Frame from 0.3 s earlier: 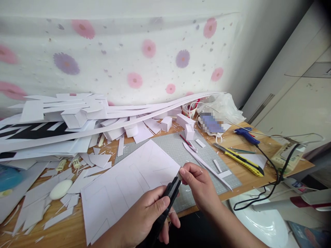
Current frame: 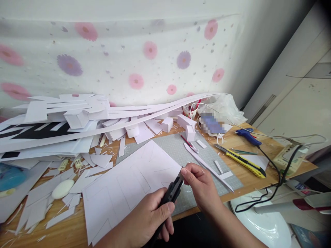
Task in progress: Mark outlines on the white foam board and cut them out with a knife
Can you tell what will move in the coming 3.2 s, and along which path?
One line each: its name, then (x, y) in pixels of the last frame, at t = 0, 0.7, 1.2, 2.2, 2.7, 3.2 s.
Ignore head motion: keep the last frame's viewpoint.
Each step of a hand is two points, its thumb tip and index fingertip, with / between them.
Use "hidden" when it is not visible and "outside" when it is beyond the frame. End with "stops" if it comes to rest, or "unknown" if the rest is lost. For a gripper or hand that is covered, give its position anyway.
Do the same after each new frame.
black utility knife: (165, 209) (167, 203) (167, 203) (166, 205) (105, 203) (82, 209)
white foam board with pencil outlines: (130, 188) (130, 188) (130, 188) (130, 188) (138, 186) (140, 188)
left hand: (174, 201)/(176, 202) (174, 197)/(174, 205) (173, 197)/(173, 202) (176, 204)/(176, 205) (118, 198)/(116, 199) (90, 203)/(90, 199)
right hand: (181, 169)/(185, 181) (179, 167)/(183, 180) (179, 167)/(184, 180) (179, 169)/(184, 183) (179, 182)/(174, 170) (187, 182)/(183, 174)

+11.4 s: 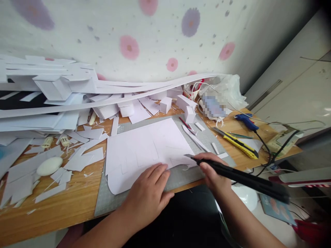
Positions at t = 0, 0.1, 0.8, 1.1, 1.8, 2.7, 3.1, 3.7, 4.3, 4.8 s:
black utility knife: (235, 176) (226, 184) (200, 185) (200, 186) (200, 194) (199, 207) (196, 209) (207, 178) (202, 184) (201, 185)
left hand: (170, 190)/(171, 173) (172, 198)/(172, 173) (166, 188)/(172, 174) (167, 189)/(172, 175) (168, 187)/(172, 175) stops
right hand: (196, 163)/(193, 160) (191, 166)/(190, 159) (179, 171)/(177, 161) (179, 172)/(176, 161) (180, 177)/(176, 166) (183, 185)/(177, 173) (183, 187)/(176, 176) (182, 165)/(181, 157) (179, 169)/(177, 161) (179, 170)/(176, 161)

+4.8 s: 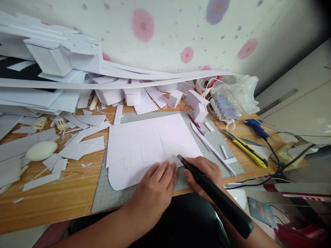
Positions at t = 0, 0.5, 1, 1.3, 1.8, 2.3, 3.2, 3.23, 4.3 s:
black utility knife: (215, 192) (213, 200) (216, 216) (241, 185) (220, 161) (219, 163) (220, 164) (219, 164) (222, 167)
right hand: (188, 171)/(186, 162) (188, 177)/(184, 167) (191, 189)/(189, 180) (205, 171)/(206, 159) (194, 161)/(190, 153) (194, 161)/(189, 154) (193, 162)/(189, 154) (192, 163)/(189, 154) (195, 165)/(191, 157)

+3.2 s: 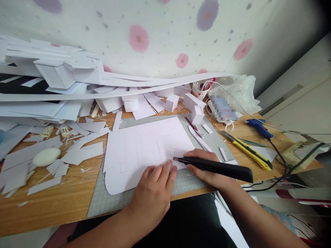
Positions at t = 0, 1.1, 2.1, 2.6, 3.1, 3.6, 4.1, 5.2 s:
black utility knife: (215, 167) (217, 170) (225, 166) (230, 166) (237, 172) (245, 174) (254, 175) (214, 167)
right hand: (188, 166)/(184, 158) (190, 169)/(185, 160) (199, 169)/(191, 161) (204, 169)/(195, 162) (209, 172)/(200, 164) (216, 174)/(206, 167) (223, 174)/(215, 167) (188, 166)/(184, 158)

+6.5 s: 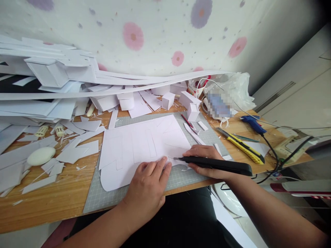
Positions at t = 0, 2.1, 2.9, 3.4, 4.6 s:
black utility knife: (215, 164) hidden (207, 162) (207, 165) (229, 177)
left hand: (161, 189)/(171, 165) (160, 190)/(171, 165) (162, 190)/(171, 165) (161, 188)/(171, 165) (161, 199)/(166, 181)

